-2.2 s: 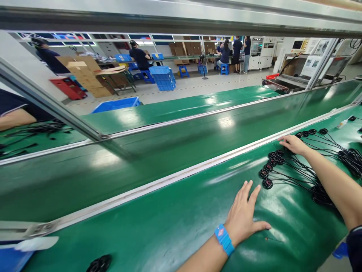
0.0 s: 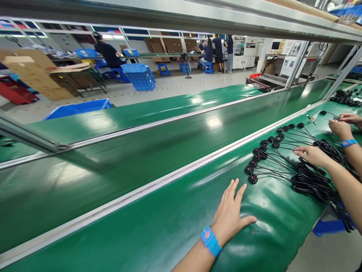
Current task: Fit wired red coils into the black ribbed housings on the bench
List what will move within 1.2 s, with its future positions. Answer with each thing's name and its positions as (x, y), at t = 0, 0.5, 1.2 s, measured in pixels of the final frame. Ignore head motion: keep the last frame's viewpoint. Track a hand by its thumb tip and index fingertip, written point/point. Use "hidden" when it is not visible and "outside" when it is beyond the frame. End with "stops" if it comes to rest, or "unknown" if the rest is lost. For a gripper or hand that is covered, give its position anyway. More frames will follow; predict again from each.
right hand: (294, 154)/(295, 152) (287, 141)/(290, 138) (284, 140)/(287, 135)

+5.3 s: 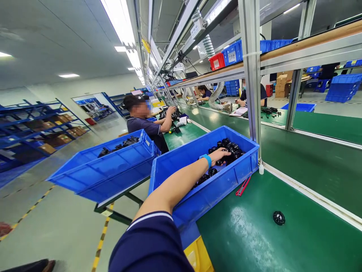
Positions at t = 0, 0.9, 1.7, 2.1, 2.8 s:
black ribbed round housing: hidden hidden (251, 223) (241, 243) (261, 208)
black ribbed round housing: hidden (266, 217) (269, 219) (269, 219) (277, 227)
left hand: (231, 150)/(229, 150) (280, 236)/(272, 196) (257, 223)/(257, 220) (251, 235)/(251, 237) (280, 231)/(261, 193)

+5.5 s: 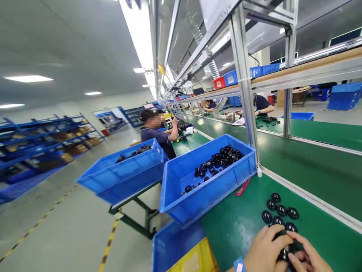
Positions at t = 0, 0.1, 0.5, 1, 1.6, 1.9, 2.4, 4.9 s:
black ribbed round housing: hidden hidden (256, 254) (247, 235) (261, 232) (262, 229) (262, 219) (262, 219)
black ribbed round housing: hidden hidden (266, 252) (266, 252) (266, 252) (266, 252) (262, 262) (271, 237)
black ribbed round housing: hidden hidden (261, 232) (261, 232) (276, 226) (277, 227) (280, 229) (280, 229)
black ribbed round housing: (286, 252) (284, 253) (286, 243) (279, 251) (281, 246) (283, 243) (285, 238) (285, 238)
left hand: outside/(294, 243) outside/(291, 240) outside/(258, 225) (248, 228)/(247, 220) (256, 224)/(258, 220) (260, 226)/(258, 215) outside/(257, 214) unknown

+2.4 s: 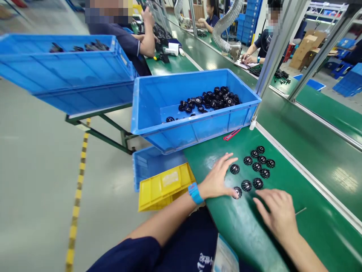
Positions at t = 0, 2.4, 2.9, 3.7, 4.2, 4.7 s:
black ribbed round housing: (237, 193) (245, 176) stops
black ribbed round housing: hidden hidden (237, 147) (257, 197) (250, 201) (242, 198)
black ribbed round housing: hidden hidden hidden (262, 205) (268, 208) (272, 202)
black ribbed round housing: hidden hidden hidden (265, 190) (263, 199) (263, 199)
right hand: (256, 201)/(256, 192) (265, 157)/(265, 152) (279, 163)/(272, 150) (265, 180)/(265, 172) (268, 216)/(266, 205) (268, 203)/(270, 194)

